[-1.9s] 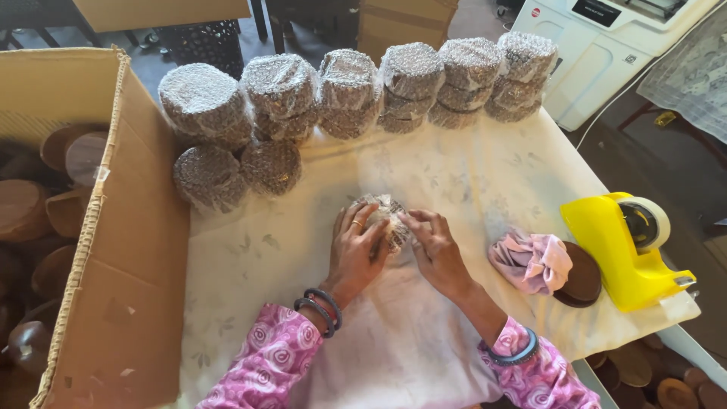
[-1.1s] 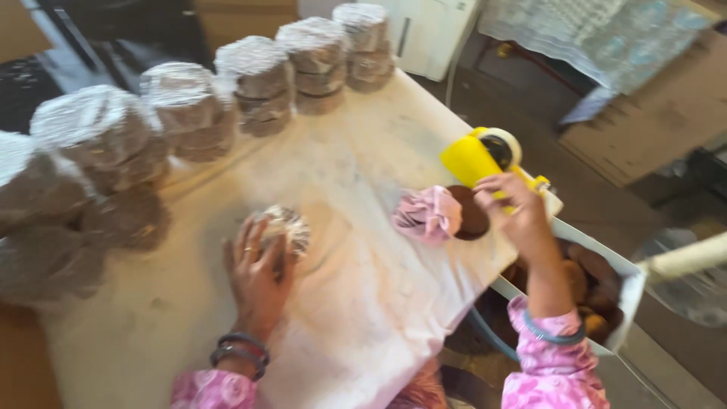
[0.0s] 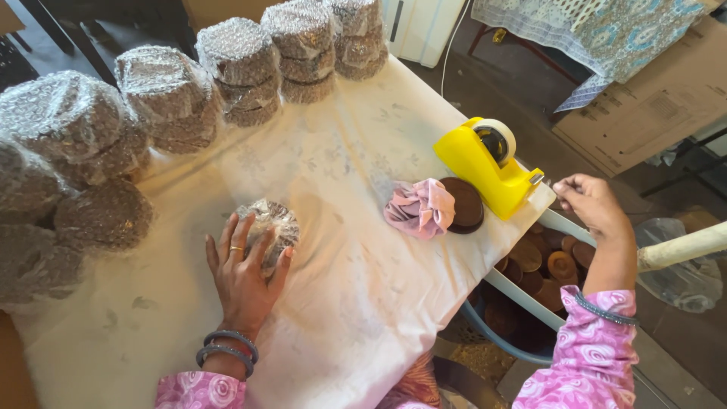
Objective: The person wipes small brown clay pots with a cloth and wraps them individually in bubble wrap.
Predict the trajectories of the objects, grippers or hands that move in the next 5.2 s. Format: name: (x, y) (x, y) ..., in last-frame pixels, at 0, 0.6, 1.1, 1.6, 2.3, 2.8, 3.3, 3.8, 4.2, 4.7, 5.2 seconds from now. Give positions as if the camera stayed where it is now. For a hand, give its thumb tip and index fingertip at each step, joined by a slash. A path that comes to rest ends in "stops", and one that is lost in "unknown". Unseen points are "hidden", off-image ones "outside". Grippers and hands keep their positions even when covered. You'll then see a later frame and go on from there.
bubble-wrapped clay pot: (268, 231) (265, 233) (263, 232) (266, 229) (277, 226) (262, 228) (261, 219) (263, 219) (264, 218) (259, 218) (276, 223)
strip of clear tape: (549, 185) (424, 199) (276, 216) (271, 213) (294, 209) hidden hidden hidden hidden hidden hidden
left hand: (287, 250)/(274, 233) (286, 252)/(270, 233) (287, 250)/(270, 229) (288, 249)/(272, 229) (291, 250)/(268, 221) (228, 230)/(219, 213) (231, 228)/(220, 220) (211, 229)/(228, 217) (227, 222)/(255, 206) (223, 221)/(245, 204) (240, 221)/(263, 206)
right hand: (555, 187)/(552, 189) (506, 203)/(509, 200) (287, 218)/(286, 220) (278, 211)/(292, 212) (292, 211)/(319, 197) (318, 185)/(320, 193) (292, 220)/(293, 207) (291, 240)/(287, 196) (300, 242)/(278, 230) (311, 195)/(303, 185) (306, 203)/(303, 210)

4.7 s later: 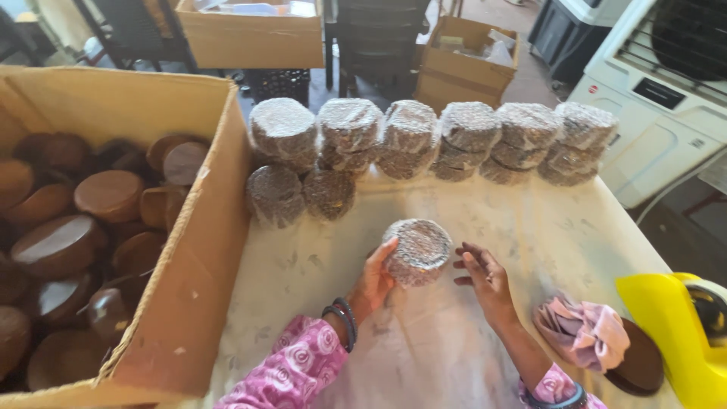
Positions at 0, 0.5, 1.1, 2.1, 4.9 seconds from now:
bubble-wrapped clay pot: (417, 252) (425, 264) (425, 266) (380, 198) (358, 191)
pink cloth: (583, 333) (583, 333) (583, 333) (583, 333) (362, 283)
left hand: (394, 240)/(410, 237) (406, 246)/(423, 246) (389, 242)/(419, 246) (426, 265)/(430, 273) (164, 275)/(176, 236)
right hand: (468, 256)/(462, 247) (457, 261)/(448, 266) (457, 264)/(450, 268) (413, 192)/(415, 200) (368, 288)/(350, 269)

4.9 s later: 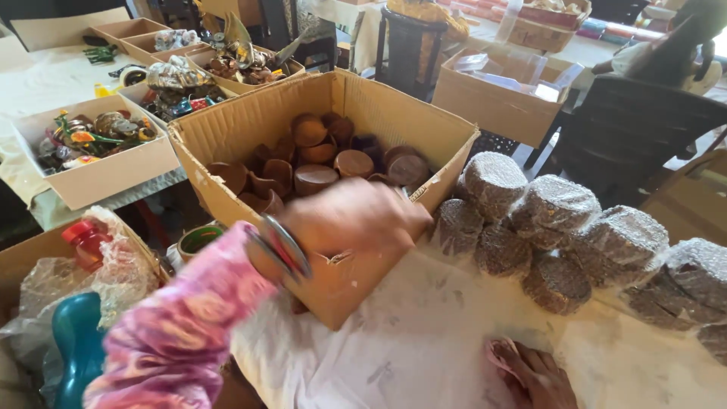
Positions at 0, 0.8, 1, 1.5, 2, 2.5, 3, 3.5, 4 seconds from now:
pink cloth: (508, 364) (462, 356) (453, 355) (451, 355) (448, 344) (445, 342) (448, 343) stops
brown clay pot: (316, 180) (328, 177) (337, 174) (343, 159) (361, 116) (378, 220) (378, 220) (378, 220) (399, 217)
left hand: (403, 245)/(420, 224) (336, 176)/(323, 160) (348, 195)/(342, 164) (356, 156)/(346, 149) (354, 93)/(379, 112) (370, 190)/(367, 191) (338, 196)/(329, 186) (354, 214)/(352, 200) (405, 238)/(415, 207)

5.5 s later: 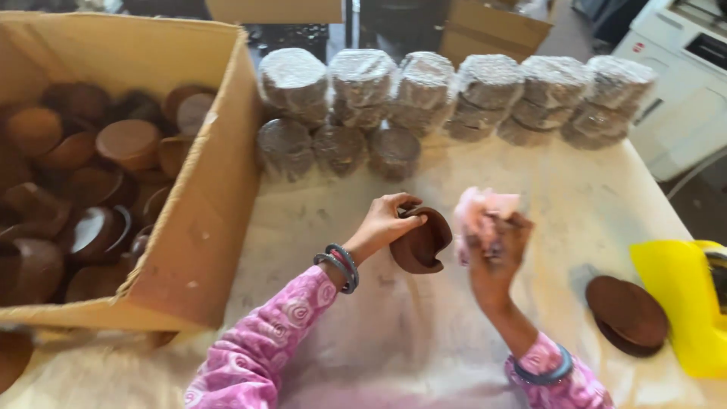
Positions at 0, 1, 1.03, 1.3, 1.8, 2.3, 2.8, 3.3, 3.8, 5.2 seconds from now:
pink cloth: (483, 220) (450, 237) (448, 236) (466, 230) (483, 235) (466, 242) (499, 227) (443, 236) (492, 222) (489, 242)
brown clay pot: (420, 239) (438, 229) (437, 231) (450, 224) (439, 222) (447, 224) (442, 219) (458, 218) (453, 223) (437, 203)
left hand: (422, 218)/(421, 201) (437, 214)/(455, 205) (435, 212)/(456, 207) (450, 227)/(458, 194) (428, 205)/(446, 192) (444, 217)/(452, 192) (431, 205)/(443, 189) (456, 253)/(458, 207) (448, 219)/(450, 196) (448, 222)/(423, 183)
right hand: (468, 231)/(483, 217) (448, 254)/(445, 246) (446, 256)/(443, 249) (457, 254)/(455, 241) (491, 248)/(478, 245) (450, 257)/(453, 233) (492, 245)/(486, 236) (452, 250)/(457, 227) (508, 216)/(504, 218) (488, 245)/(480, 234)

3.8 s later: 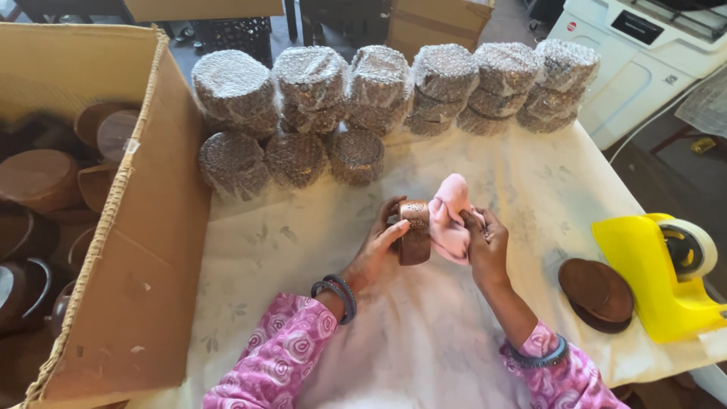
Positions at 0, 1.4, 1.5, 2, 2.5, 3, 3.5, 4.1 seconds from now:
pink cloth: (450, 219) (450, 242) (452, 231) (427, 226) (458, 222) (453, 223) (448, 224) (444, 220)
brown clay pot: (413, 232) (398, 214) (399, 216) (403, 229) (393, 227) (409, 236) (401, 228) (422, 243)
left hand: (406, 224)/(405, 198) (407, 229)/(377, 188) (416, 236)/(383, 191) (425, 254)/(403, 200) (366, 201)/(397, 196) (413, 242)/(408, 195) (391, 225)/(396, 192) (423, 257)/(419, 235)
right hand: (464, 212)/(460, 214) (449, 245)/(440, 234) (462, 232)/(457, 221) (440, 247)/(427, 230) (467, 232)/(467, 216) (421, 255)/(416, 242) (455, 227)/(450, 218) (446, 236)/(449, 216)

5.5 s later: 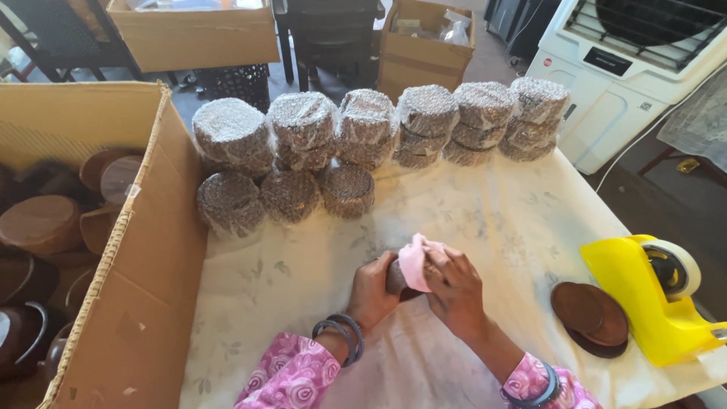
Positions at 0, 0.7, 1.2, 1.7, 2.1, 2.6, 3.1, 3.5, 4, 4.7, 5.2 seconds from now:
pink cloth: (416, 262) (427, 251) (423, 275) (420, 299) (434, 260) (432, 257) (427, 246) (417, 283) (445, 271) (415, 263) (438, 252)
brown clay pot: (401, 278) (406, 260) (410, 264) (396, 253) (409, 269) (410, 276) (404, 271) (397, 260) (409, 257) (406, 251) (415, 266)
left hand: (401, 278)/(400, 259) (407, 281)/(400, 234) (421, 291)/(405, 227) (404, 273)/(391, 219) (405, 272)/(407, 231) (415, 274)/(408, 235) (401, 256)/(410, 233) (389, 254)/(389, 227) (377, 244)/(383, 229) (409, 285)/(418, 252) (421, 301)/(431, 288)
right hand: (431, 283)/(428, 258) (427, 276)/(425, 259) (417, 287)/(416, 263) (419, 299)/(412, 283) (432, 259)/(429, 259) (430, 263)/(426, 247) (428, 274)/(417, 261) (423, 291)/(413, 283) (438, 258)/(433, 238) (423, 281)/(420, 268) (445, 255)/(439, 245)

